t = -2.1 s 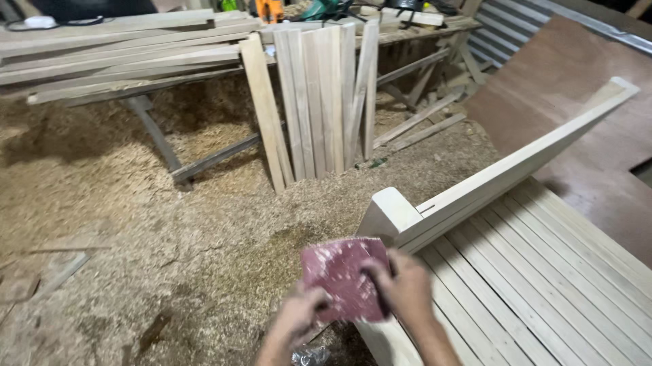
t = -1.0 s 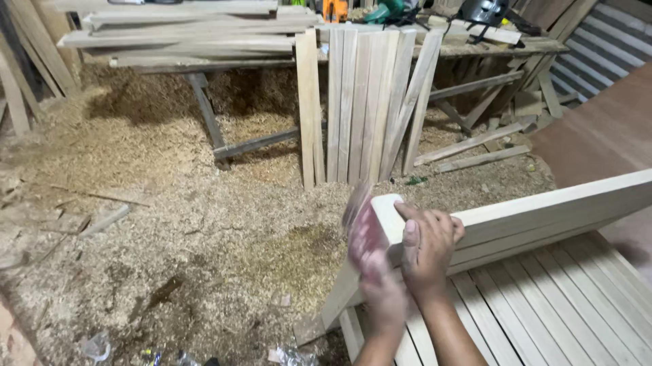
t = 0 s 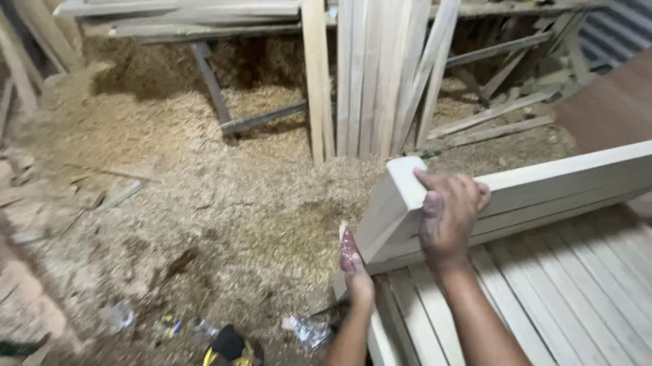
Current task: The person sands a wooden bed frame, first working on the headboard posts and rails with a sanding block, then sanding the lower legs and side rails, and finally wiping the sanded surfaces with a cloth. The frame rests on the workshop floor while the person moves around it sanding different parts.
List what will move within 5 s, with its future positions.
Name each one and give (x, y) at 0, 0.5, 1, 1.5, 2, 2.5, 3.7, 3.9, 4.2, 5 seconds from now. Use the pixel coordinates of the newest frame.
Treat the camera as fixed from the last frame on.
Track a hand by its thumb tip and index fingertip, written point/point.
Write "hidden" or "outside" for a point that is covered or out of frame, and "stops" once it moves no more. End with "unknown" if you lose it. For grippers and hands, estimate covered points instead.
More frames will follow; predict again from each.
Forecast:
maroon sandpaper sheet: (348, 250) (349, 259) (345, 254) (347, 241) (357, 232) (380, 195) (362, 204) (386, 174) (359, 210) (380, 239)
left hand: (358, 244)/(370, 250) (365, 262)/(367, 265) (351, 261)/(347, 259) (355, 261)/(354, 264) (368, 261)/(382, 267) (395, 239)/(400, 234) (373, 199)/(385, 195) (383, 195)/(398, 192) (362, 200)/(375, 195) (393, 253)/(406, 233)
right hand: (428, 192)/(415, 174) (396, 252)/(429, 229) (377, 271)/(409, 253) (384, 275)/(375, 265) (404, 274)/(381, 276) (464, 234)/(453, 226) (416, 189)/(430, 172) (416, 191)/(429, 172) (415, 193)/(426, 171) (429, 201)/(437, 179)

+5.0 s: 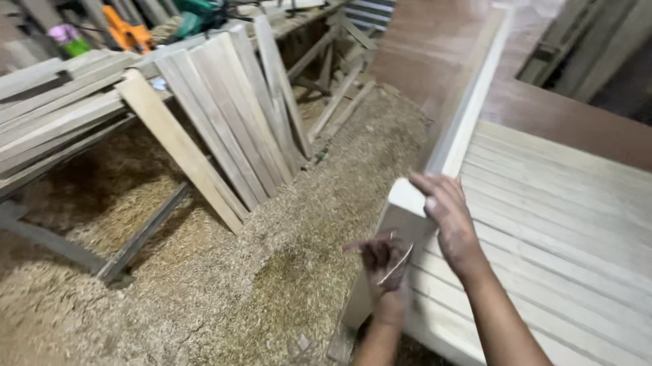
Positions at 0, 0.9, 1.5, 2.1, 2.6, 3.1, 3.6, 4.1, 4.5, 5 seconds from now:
maroon sandpaper sheet: (385, 254) (400, 225) (381, 243) (441, 264) (388, 302) (475, 300) (447, 276) (508, 252) (490, 233) (478, 246)
left hand: (404, 256)/(400, 233) (407, 249)/(421, 238) (390, 266)/(408, 251) (412, 259)/(421, 258) (393, 277)/(399, 273) (422, 198)/(444, 198) (439, 213)/(467, 225) (462, 208)/(488, 206) (461, 199)/(490, 181) (430, 200)/(440, 166)
right hand: (432, 198)/(415, 176) (445, 194)/(428, 170) (456, 200)/(438, 182) (461, 323)/(458, 264) (324, 323)/(390, 299) (442, 269)/(451, 276) (419, 251)/(450, 256) (468, 237)/(494, 227) (462, 207)/(492, 196) (451, 230)/(500, 228)

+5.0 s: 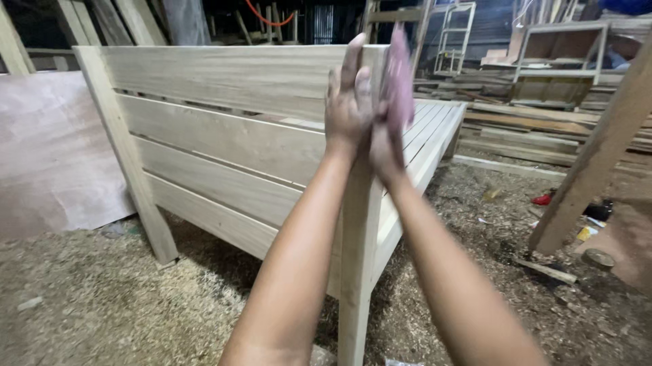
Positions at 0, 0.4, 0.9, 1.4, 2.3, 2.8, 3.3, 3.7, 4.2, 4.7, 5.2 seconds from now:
maroon sandpaper sheet: (399, 79) (401, 80) (398, 80) (395, 88) (402, 67) (386, 101) (389, 125) (390, 93) (386, 153) (386, 160) (385, 189)
left hand: (369, 64)/(359, 20) (361, 126)/(346, 89) (362, 126)/(350, 88) (364, 125)/(350, 85) (366, 105)/(361, 65) (360, 106)/(353, 68) (356, 121)/(349, 87) (357, 128)/(349, 96) stops
right hand: (380, 91)/(382, 70) (371, 84)/(368, 66) (358, 88)/(364, 54) (369, 103)/(389, 69) (373, 69)/(367, 54) (360, 104)/(370, 67) (362, 117)/(365, 87) (363, 101)/(380, 65) (363, 146)/(378, 107) (365, 146)/(382, 103) (373, 167)/(393, 124)

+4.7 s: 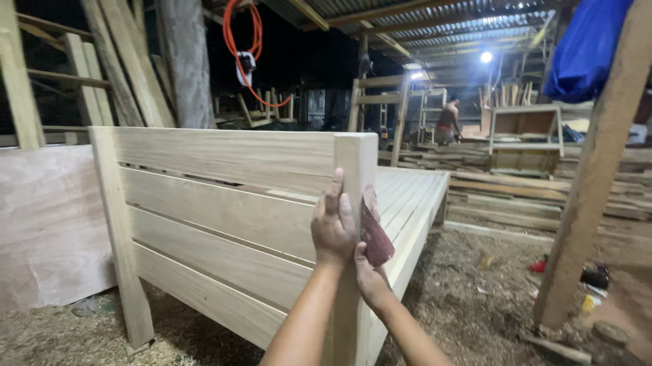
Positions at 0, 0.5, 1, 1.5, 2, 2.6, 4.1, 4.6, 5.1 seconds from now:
maroon sandpaper sheet: (375, 232) (375, 260) (378, 318) (373, 341) (370, 313) (371, 301) (374, 310) (374, 290) (371, 304)
left hand: (345, 197)/(338, 171) (346, 197)/(341, 171) (345, 198)/(339, 172) (339, 253)/(330, 228) (337, 266)/(329, 240) stops
right hand: (354, 218)/(369, 178) (363, 239)/(380, 197) (360, 268)/(372, 240) (358, 310)/(377, 279) (350, 289)/(363, 267) (357, 290)/(372, 263) (370, 293)/(368, 270) (365, 287)/(365, 264) (357, 302)/(362, 272)

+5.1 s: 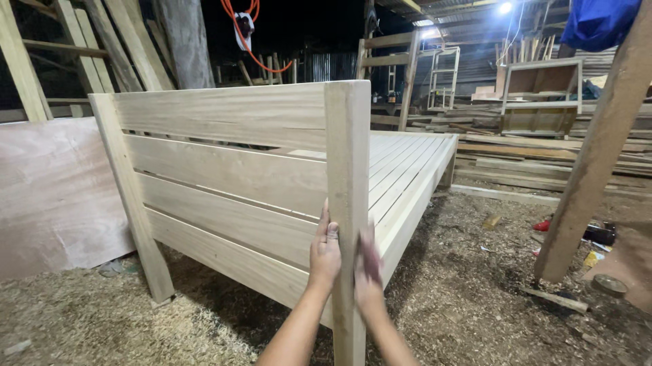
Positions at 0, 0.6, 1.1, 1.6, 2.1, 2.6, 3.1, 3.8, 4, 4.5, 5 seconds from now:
maroon sandpaper sheet: (370, 254) (366, 271) (359, 289) (369, 275) (365, 268) (358, 243) (358, 75) (335, 269) (337, 266) (341, 226) (340, 204)
left hand: (334, 222)/(326, 200) (333, 240)/(334, 229) (331, 242)/(331, 231) (332, 240)/(333, 228) (331, 244)/(331, 232) (335, 242)/(336, 231) (337, 252)/(342, 250) (289, 272)/(330, 258) (331, 257)/(335, 256) (366, 232)/(359, 203) (364, 202)/(359, 166)
right hand: (356, 253)/(362, 226) (354, 261)/(361, 237) (353, 282)/(358, 259) (360, 271)/(361, 251) (353, 263)/(362, 238) (344, 260)/(359, 225) (327, 99)/(321, 68) (343, 254)/(334, 244) (332, 245)/(322, 228) (361, 135)/(369, 107) (364, 146)/(373, 121)

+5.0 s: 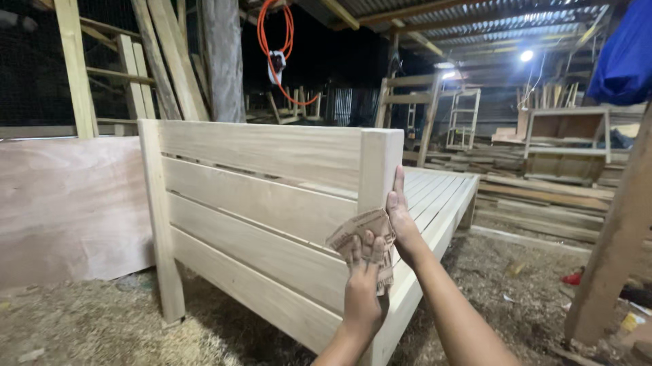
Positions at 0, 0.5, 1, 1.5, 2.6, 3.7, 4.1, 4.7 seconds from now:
maroon sandpaper sheet: (365, 242) (359, 211) (367, 168) (360, 136) (367, 190) (372, 163) (367, 164) (362, 142)
left hand: (389, 242)/(385, 206) (386, 208)/(369, 174) (391, 196)/(382, 160) (364, 153)/(379, 158) (382, 210)/(381, 185) (383, 191)/(389, 162) (375, 195)/(379, 177) (372, 185)/(374, 165)
right hand: (391, 187)/(400, 163) (390, 186)/(402, 162) (370, 195)/(381, 157) (386, 204)/(399, 183) (382, 240)/(383, 193) (374, 229)/(386, 201) (368, 226)/(385, 193) (366, 230)/(384, 200)

